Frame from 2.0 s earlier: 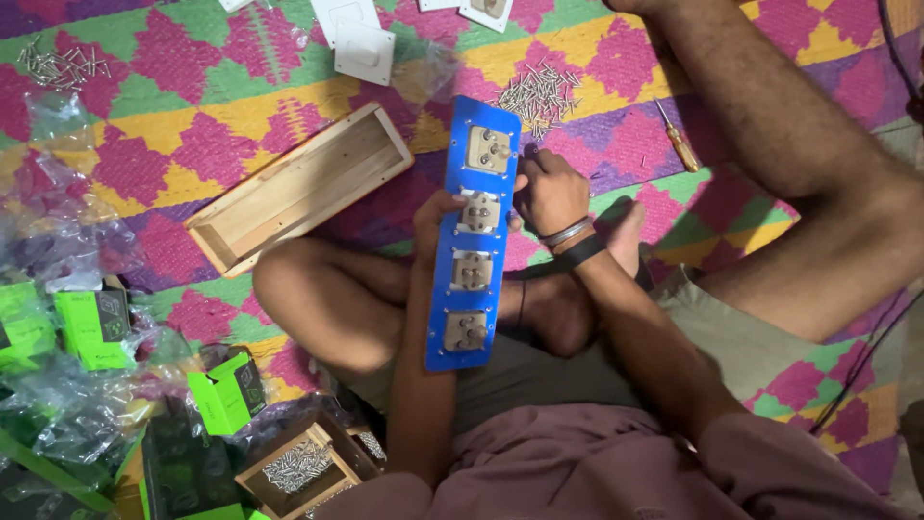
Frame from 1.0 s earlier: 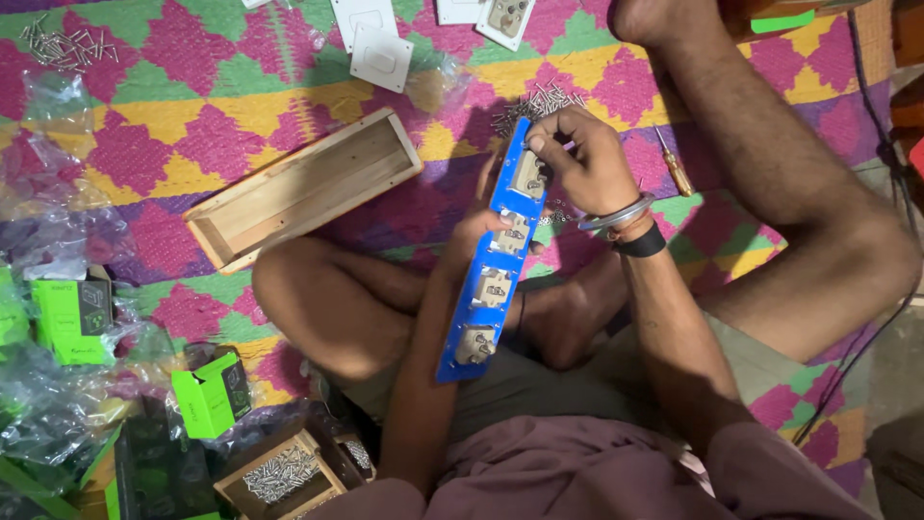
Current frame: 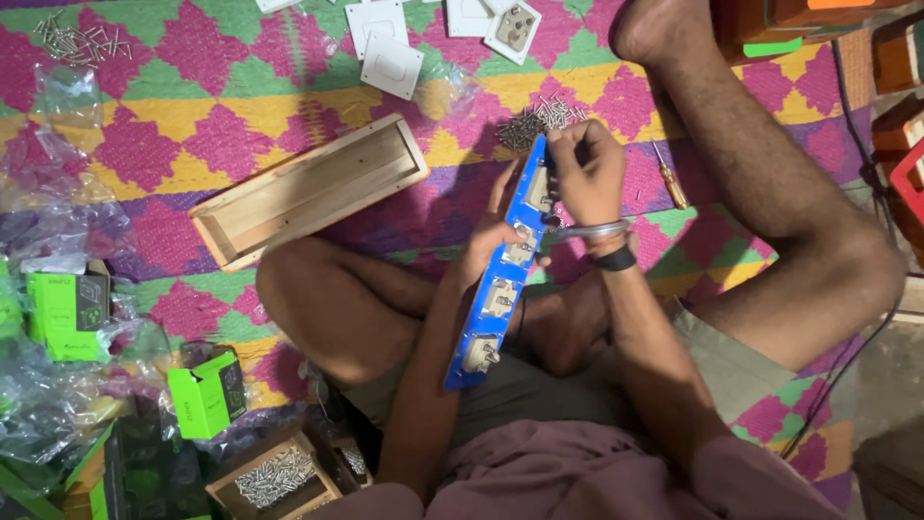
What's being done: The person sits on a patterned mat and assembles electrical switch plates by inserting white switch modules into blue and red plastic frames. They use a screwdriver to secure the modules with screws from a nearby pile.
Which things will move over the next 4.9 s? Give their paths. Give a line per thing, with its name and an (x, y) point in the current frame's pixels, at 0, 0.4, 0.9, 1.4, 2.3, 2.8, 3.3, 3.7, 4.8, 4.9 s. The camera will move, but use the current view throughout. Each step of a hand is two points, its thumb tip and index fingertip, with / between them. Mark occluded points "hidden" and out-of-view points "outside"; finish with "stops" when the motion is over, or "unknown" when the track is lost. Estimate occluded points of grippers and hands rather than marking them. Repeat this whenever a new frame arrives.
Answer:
blue switch plate with modules: (502, 264) (504, 266) (505, 259) (505, 252) (480, 209) (469, 202) (484, 204) (497, 209) stops
left hand: (518, 236)/(516, 168) (522, 233)/(525, 167) (512, 228)/(538, 182) (482, 219)/(548, 190) (435, 218)/(503, 169) (428, 209)/(491, 163) (449, 208)/(506, 164) (472, 216)/(521, 181) (458, 206)/(522, 186) (460, 209)/(521, 190)
right hand: (551, 140)/(559, 151) (547, 151)/(564, 155) (577, 126)/(590, 131) (578, 140)/(573, 154) (572, 153)/(572, 162) (529, 214)/(531, 208) (555, 183)/(554, 184) (548, 152)/(540, 160) (538, 181)/(538, 149) (539, 171)/(539, 151)

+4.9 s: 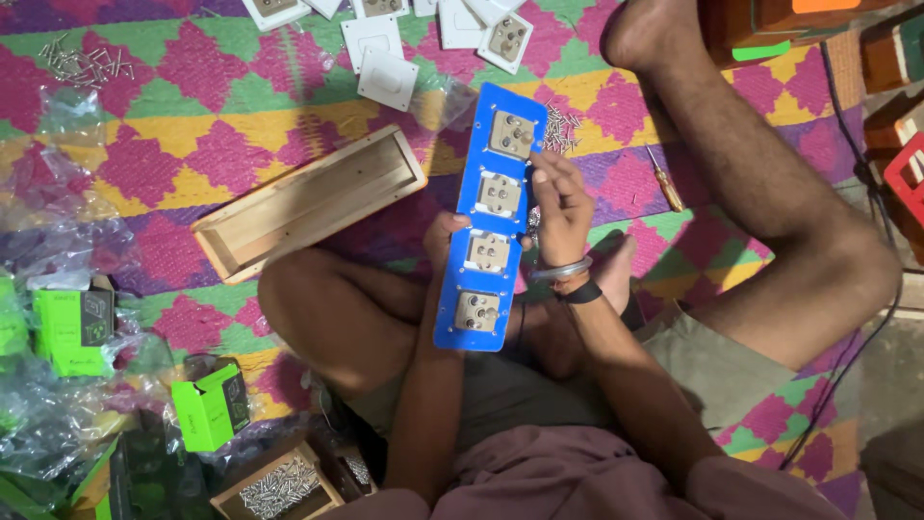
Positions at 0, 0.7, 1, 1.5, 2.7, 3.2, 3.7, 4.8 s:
blue switch plate with modules: (492, 217) (498, 221) (497, 222) (490, 215) (460, 206) (483, 210) (507, 224) (510, 229)
left hand: (458, 217)/(518, 197) (465, 226)/(522, 210) (463, 225)/(518, 206) (448, 212)/(511, 191) (427, 205)/(485, 176) (459, 204)/(501, 178) (499, 216)/(518, 177) (505, 226)/(512, 166)
right hand: (535, 177)/(535, 158) (540, 174)/(547, 169) (540, 176)/(545, 168) (545, 199)/(546, 162) (514, 225)/(522, 201) (537, 203)/(539, 194) (533, 157)/(532, 146) (537, 163)/(547, 149)

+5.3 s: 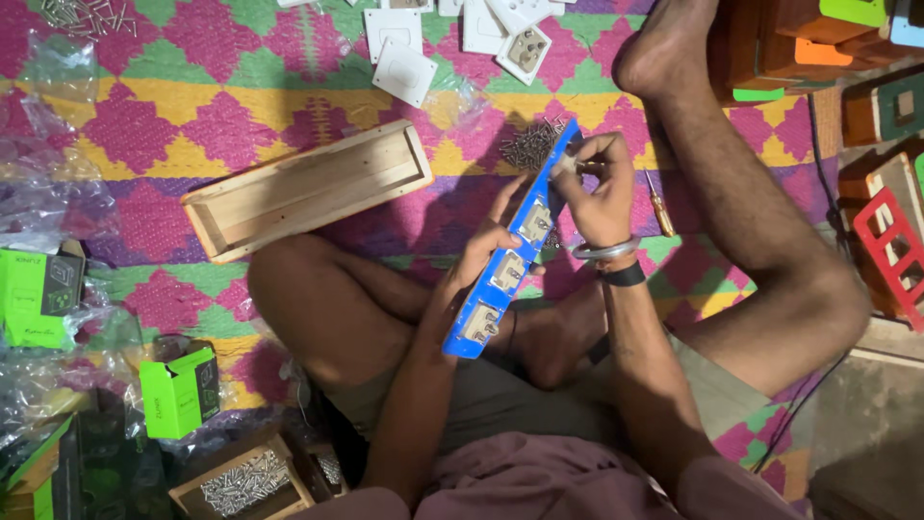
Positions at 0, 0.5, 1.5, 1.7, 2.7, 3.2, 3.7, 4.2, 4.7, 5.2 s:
blue switch plate with modules: (514, 241) (518, 248) (314, 177) (313, 175) outside hidden hidden hidden hidden hidden
long wooden box: (308, 189) (308, 189) (318, 195) (317, 192) outside hidden hidden hidden hidden hidden
red four-slot frame: hidden hidden hidden hidden hidden hidden hidden outside outside (407, 143)
long wooden box: hidden hidden hidden hidden hidden hidden hidden outside outside (403, 172)
left hand: (513, 243)/(525, 176) (514, 234)/(534, 202) (335, 230)/(385, 162) (326, 229)/(341, 137) (238, 67)/(100, 22) unknown
right hand: (558, 167)/(584, 154) (573, 150)/(589, 144) (587, 186)/(595, 178) (580, 194)/(590, 185) (536, 223)/(546, 207) outside (593, 38)/(620, 14) (567, 171)/(563, 190) outside (477, 212)/(507, 138)

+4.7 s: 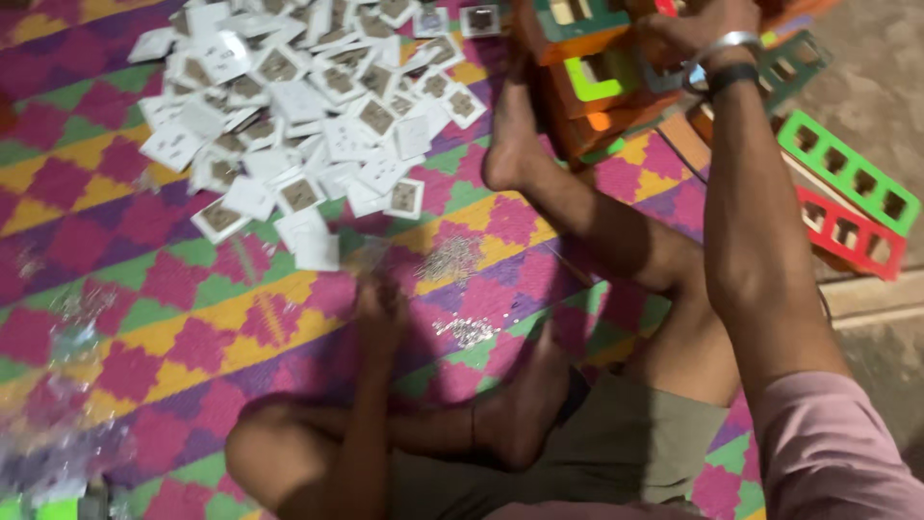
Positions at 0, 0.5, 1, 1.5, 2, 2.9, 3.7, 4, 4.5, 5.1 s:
red four-slot frame: (670, 7) (333, 301) (230, 364) (237, 360) (308, 312) (276, 232) (361, 234) (404, 258) (440, 249) (466, 249)
long wooden box: (664, 29) (339, 325) (247, 370) (254, 368) (224, 379) stops
white switch module: (318, 251) (318, 251) (318, 251) (318, 251) (318, 251) (318, 251) (502, 287) (476, 294) (480, 296) (481, 305)
left hand: (403, 288)/(386, 275) (320, 335)/(296, 280) (265, 391)/(191, 356) (262, 403)/(210, 360) (320, 349)/(275, 307) (198, 328)/(228, 273) (271, 295)/(311, 254) (308, 305)/(350, 269) (347, 291)/(387, 263) (373, 284)/(412, 252)
right hand: (623, 17)/(676, 0) (414, 331)/(412, 266) (342, 359)/(314, 318) (263, 375)/(243, 340) (415, 265)/(401, 278) (341, 238)/(348, 219) (514, 300)/(519, 282) (485, 307)/(486, 275) (497, 304)/(498, 277) (499, 304)/(499, 283)

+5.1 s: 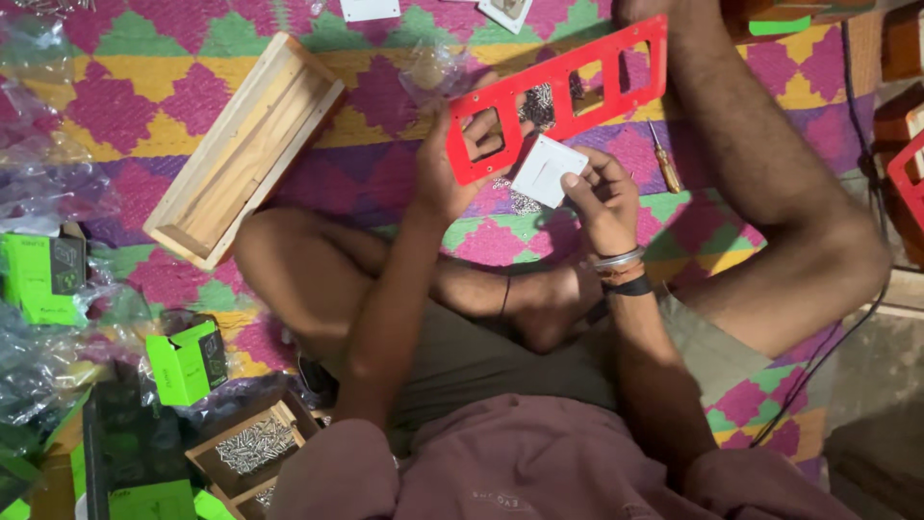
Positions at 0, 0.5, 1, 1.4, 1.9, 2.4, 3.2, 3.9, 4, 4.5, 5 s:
red four-slot frame: (557, 98) (411, 30) (393, 11) (401, 15) (409, 24) (453, 26) (571, 92) (531, 62) (542, 61) (496, 41) (499, 38)
white switch module: (550, 172) (563, 137) outside hidden hidden hidden hidden hidden hidden hidden hidden
white five-hole socket module: hidden hidden hidden (519, 10) (488, 61) (540, 102) (485, 151) (476, 119) (474, 118) (448, 98) (454, 94)
left hand: (437, 102)/(490, 79) (298, 102)/(349, 48) (296, 114)/(331, 60) (301, 103)/(336, 48) (306, 98)/(340, 43) (343, 92)/(388, 42) (446, 98)/(503, 97) (436, 91)/(474, 54) (432, 91)/(476, 56) (418, 78)/(436, 33) (426, 67)/(454, 35)
right hand: (568, 178)/(575, 154) (582, 135)/(592, 112) (479, 12)/outside (559, 6)/(545, 15) (471, 69)/(502, 28) (542, 135)/(549, 103) (505, 150)/(472, 121) (459, 157)/(480, 82) (460, 145)/(477, 83) outside outside

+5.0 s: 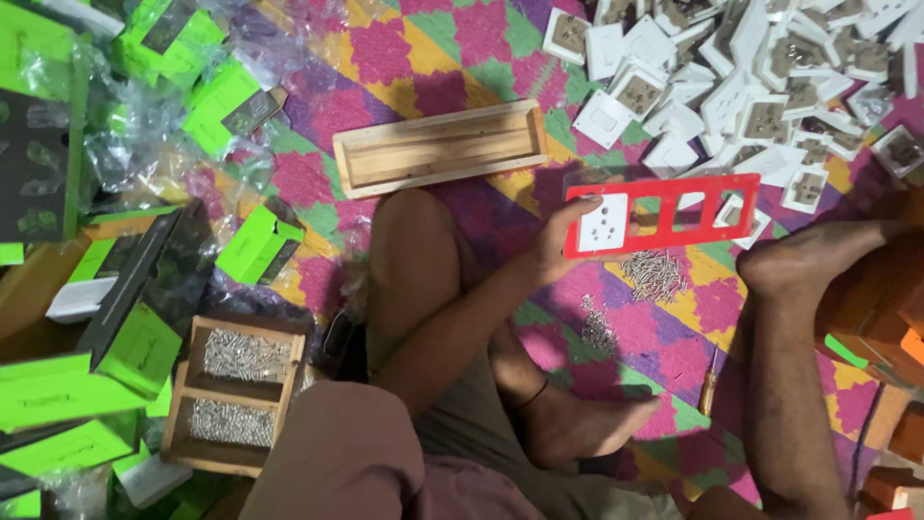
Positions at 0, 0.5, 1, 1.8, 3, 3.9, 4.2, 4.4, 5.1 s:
red four-slot frame: (663, 214) (665, 214) (665, 215) (666, 215) (657, 215) (643, 227) (646, 223) (642, 218) (640, 217)
left hand: (600, 192)/(630, 187) (606, 192)/(635, 172) (607, 195)/(633, 174) (605, 194)/(632, 173) (583, 192)/(619, 196) (567, 197)/(598, 194) stops
right hand: (831, 208)/(878, 163) (851, 213)/(896, 156) (891, 210)/(887, 139) (922, 209)/(896, 131) unknown

